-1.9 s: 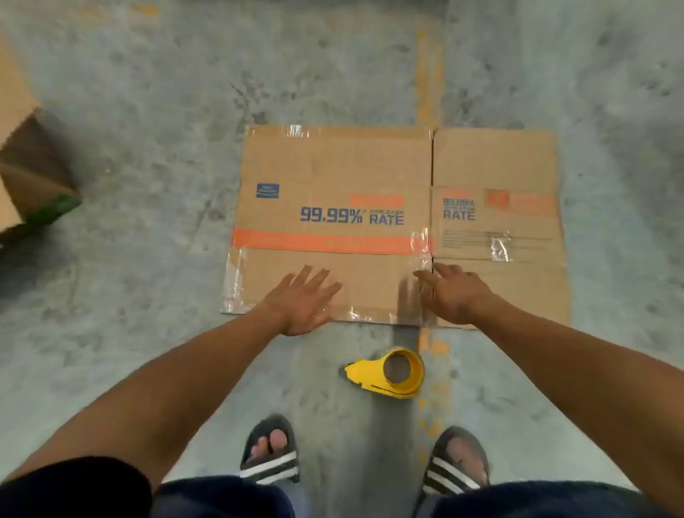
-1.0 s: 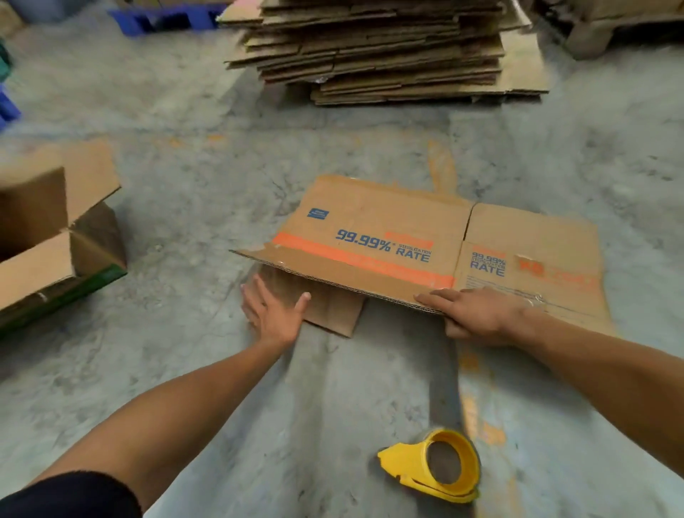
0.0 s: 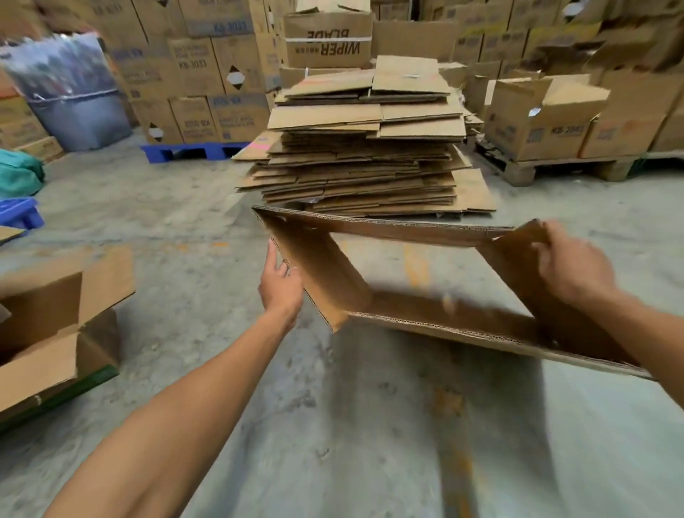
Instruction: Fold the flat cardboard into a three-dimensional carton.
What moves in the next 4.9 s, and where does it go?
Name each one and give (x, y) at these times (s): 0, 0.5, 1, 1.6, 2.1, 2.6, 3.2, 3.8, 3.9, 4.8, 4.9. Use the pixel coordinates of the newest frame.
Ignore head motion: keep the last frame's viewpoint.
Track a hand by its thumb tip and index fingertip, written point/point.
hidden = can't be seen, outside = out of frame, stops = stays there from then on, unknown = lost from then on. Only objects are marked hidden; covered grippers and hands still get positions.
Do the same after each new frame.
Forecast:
brown cardboard carton: (449, 299) (403, 256) (402, 313) (410, 307) (404, 307) (401, 313) (398, 309) (404, 307) (405, 310) (391, 332) (386, 343)
left hand: (297, 270)/(270, 241) (242, 192)/(237, 164) (240, 217)/(250, 201) (281, 232)/(266, 185) (334, 288)/(331, 241) (347, 314)/(341, 297) (349, 345)/(341, 317) (314, 273)/(332, 265) (318, 264)/(327, 245) (298, 292)/(281, 274) (290, 300)/(275, 282)
right hand: (538, 244)/(547, 238) (507, 156)/(518, 151) (511, 200)/(520, 198) (486, 203)/(495, 182) (453, 197)/(470, 186) (435, 280)/(439, 261) (392, 183)/(394, 161) (408, 233)/(429, 264) (416, 226)/(433, 265) (451, 274)/(454, 258) (446, 278)/(451, 262)

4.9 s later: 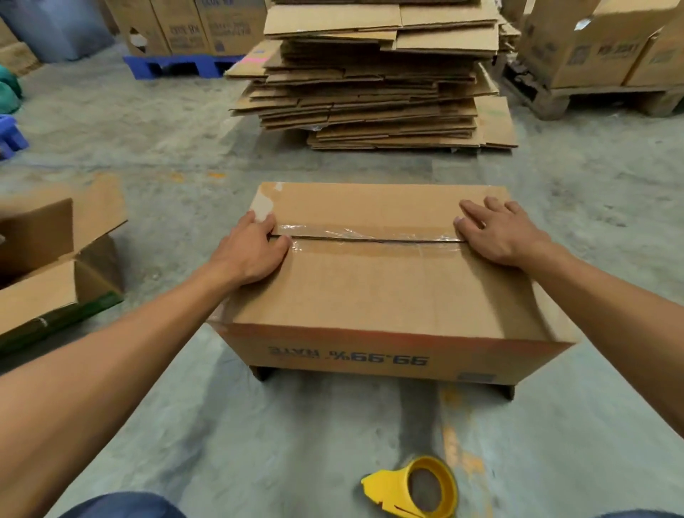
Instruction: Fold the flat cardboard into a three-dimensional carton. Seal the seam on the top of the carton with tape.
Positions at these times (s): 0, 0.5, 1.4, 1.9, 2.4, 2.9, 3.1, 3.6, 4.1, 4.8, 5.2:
brown cardboard carton: (387, 283) (388, 293) (397, 292) (400, 293) (396, 301) stops
yellow tape dispenser: (413, 490) (413, 490) (405, 481) (362, 461) (381, 263) (464, 240) (469, 239) (474, 242) (462, 237) (345, 230) (344, 232)
left hand: (287, 235)/(271, 216) (321, 253)/(310, 221) (331, 253)/(323, 220) (327, 253)/(329, 227) (308, 182)/(325, 197) (393, 189)/(404, 233) (405, 190)/(410, 226) (408, 228)/(414, 232) (276, 218)/(281, 225) (213, 233)/(216, 240) (228, 245)/(226, 254)
right hand: (457, 217)/(464, 201) (423, 242)/(429, 233) (423, 515)/(372, 465) (351, 469)/(325, 418) (379, 224)/(343, 203) (483, 184)/(430, 166) (489, 186)/(436, 165) (496, 188)/(438, 171) (451, 212)/(410, 193) (314, 224)/(298, 215) (313, 224)/(297, 217)

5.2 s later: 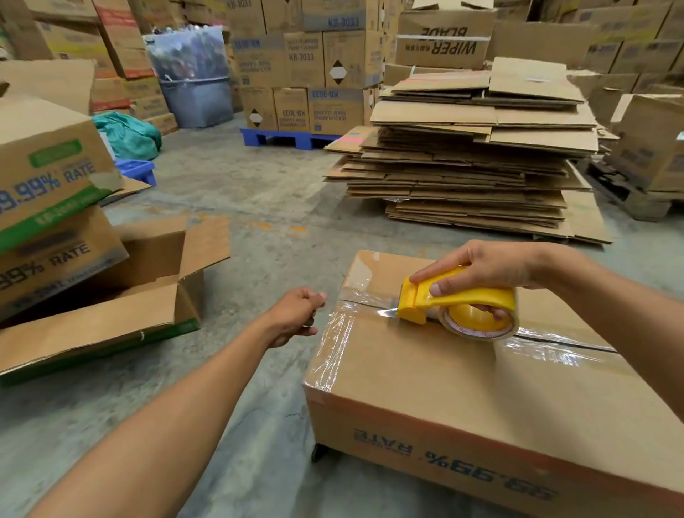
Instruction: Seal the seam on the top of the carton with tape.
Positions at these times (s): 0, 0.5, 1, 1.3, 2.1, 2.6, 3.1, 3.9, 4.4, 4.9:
brown cardboard carton: (497, 385) (497, 385) (529, 400) (522, 392) (532, 390) (526, 382) (560, 381) (527, 382) (470, 411) (462, 415)
yellow tape dispenser: (460, 304) (463, 307) (463, 307) (577, 324) (627, 325) outside outside outside outside outside
left hand: (324, 295)/(321, 304) (318, 274)/(309, 259) (417, 328)/(399, 283) (420, 333)/(402, 289) (566, 360)/(536, 303) (570, 367)/(529, 309) (680, 386)/(659, 322) outside (670, 486)/(674, 434) (591, 445)/(602, 404)
right hand: (433, 290)/(410, 281) (433, 294)/(412, 284) (431, 305)/(409, 290) (546, 320)/(507, 304) (585, 330)/(547, 318) outside outside outside outside outside/(641, 439)

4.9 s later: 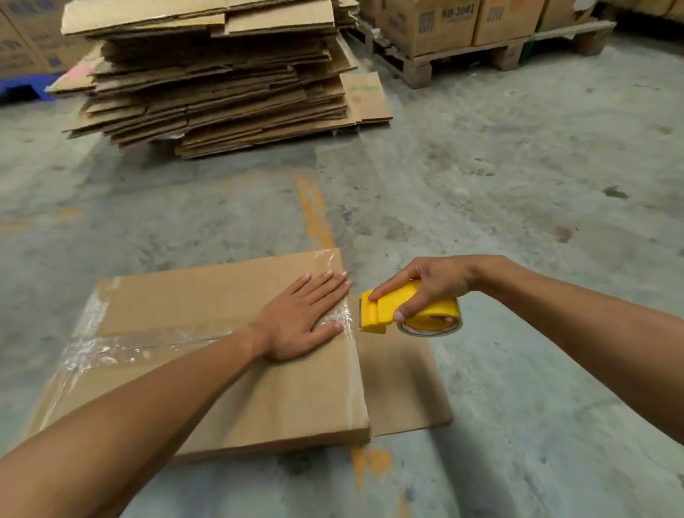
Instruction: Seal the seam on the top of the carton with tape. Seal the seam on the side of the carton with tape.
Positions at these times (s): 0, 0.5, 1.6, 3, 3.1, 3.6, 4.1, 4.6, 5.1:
brown cardboard carton: (219, 358) (221, 360) (204, 375) stops
yellow tape dispenser: (411, 311) (443, 337) (379, 269) (377, 283) (402, 314) (319, 339) (299, 340) (296, 342) (294, 347)
left hand: (343, 320)/(350, 279) (340, 322)/(352, 286) (309, 263)/(328, 279) (313, 262)/(312, 260) (281, 262)/(285, 260) (308, 236)/(310, 239) (313, 239)/(315, 242) (311, 241)/(304, 205) (303, 226)/(319, 249)
right hand: (394, 315)/(370, 297) (423, 351)/(402, 332) (363, 224)/(346, 218) (364, 258)/(350, 226) (379, 286)/(363, 254) (296, 308)/(307, 278) (273, 315)/(290, 285) (272, 314)/(290, 284) (268, 316)/(285, 288)

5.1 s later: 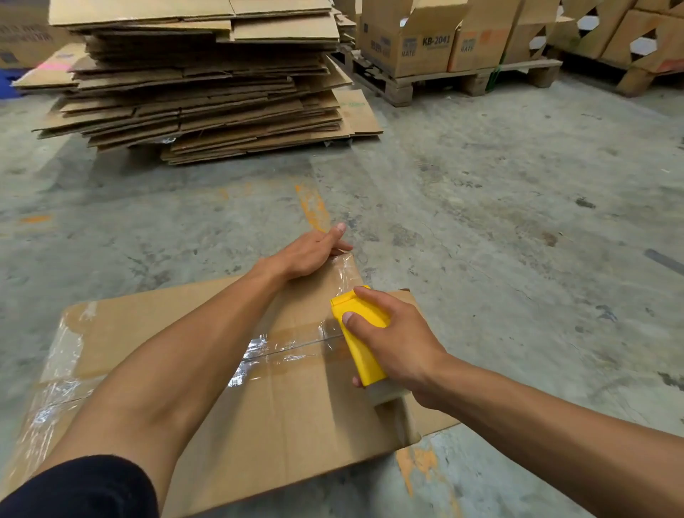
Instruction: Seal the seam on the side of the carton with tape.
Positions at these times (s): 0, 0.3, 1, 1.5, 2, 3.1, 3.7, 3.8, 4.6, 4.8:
brown cardboard carton: (240, 379) (233, 396) (244, 403) (243, 360) (246, 352) (252, 353) (296, 324) (312, 307) (350, 293) (350, 293)
yellow tape dispenser: (366, 342) (373, 362) outside (403, 427) (446, 486) outside outside (257, 491) (446, 305) (449, 300)
left hand: (343, 227)/(351, 251) (348, 271)/(357, 256) (398, 334)/(418, 304) (405, 320)/(413, 306) (403, 310)/(412, 296) (257, 447)/(286, 384) (196, 454)/(196, 385) (239, 439)/(231, 365) (334, 271)/(377, 313) (356, 265)/(387, 306)
right hand: (340, 311)/(346, 284) (350, 323)/(357, 296) (387, 483)/(390, 433) (381, 393)/(383, 350) (424, 452)/(418, 407) outside outside/(176, 509) (222, 475)/(194, 453) (443, 258)/(390, 251) (443, 253)/(393, 246)

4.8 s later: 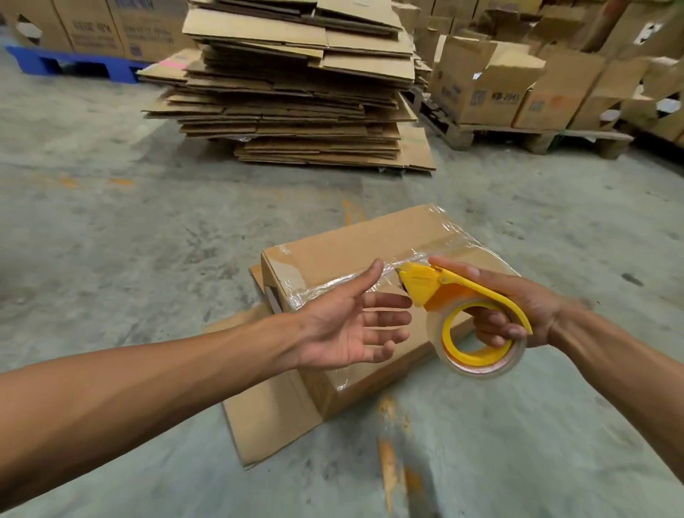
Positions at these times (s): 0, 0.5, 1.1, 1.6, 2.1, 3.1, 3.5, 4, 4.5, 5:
yellow tape dispenser: (465, 314) (464, 320) (395, 356) (328, 318) (326, 315) (328, 326) (366, 384) (413, 457) outside (366, 483)
left hand: (389, 265)/(407, 309) (400, 303)/(402, 313) (292, 256)/(296, 264) (275, 233)/(278, 242) (275, 237)/(275, 246) (303, 246)/(322, 242) (312, 276)/(327, 257) (315, 280)/(330, 259) (360, 331)/(361, 295) (331, 380)/(364, 344)
right hand: (468, 268)/(425, 258) (468, 278)/(422, 267) (377, 329)/(362, 306) (313, 291)/(311, 271) (307, 291)/(304, 272) (308, 297)/(308, 280) (345, 352)/(341, 331) (394, 408)/(384, 390) (364, 486)/(359, 469) outside/(330, 490)

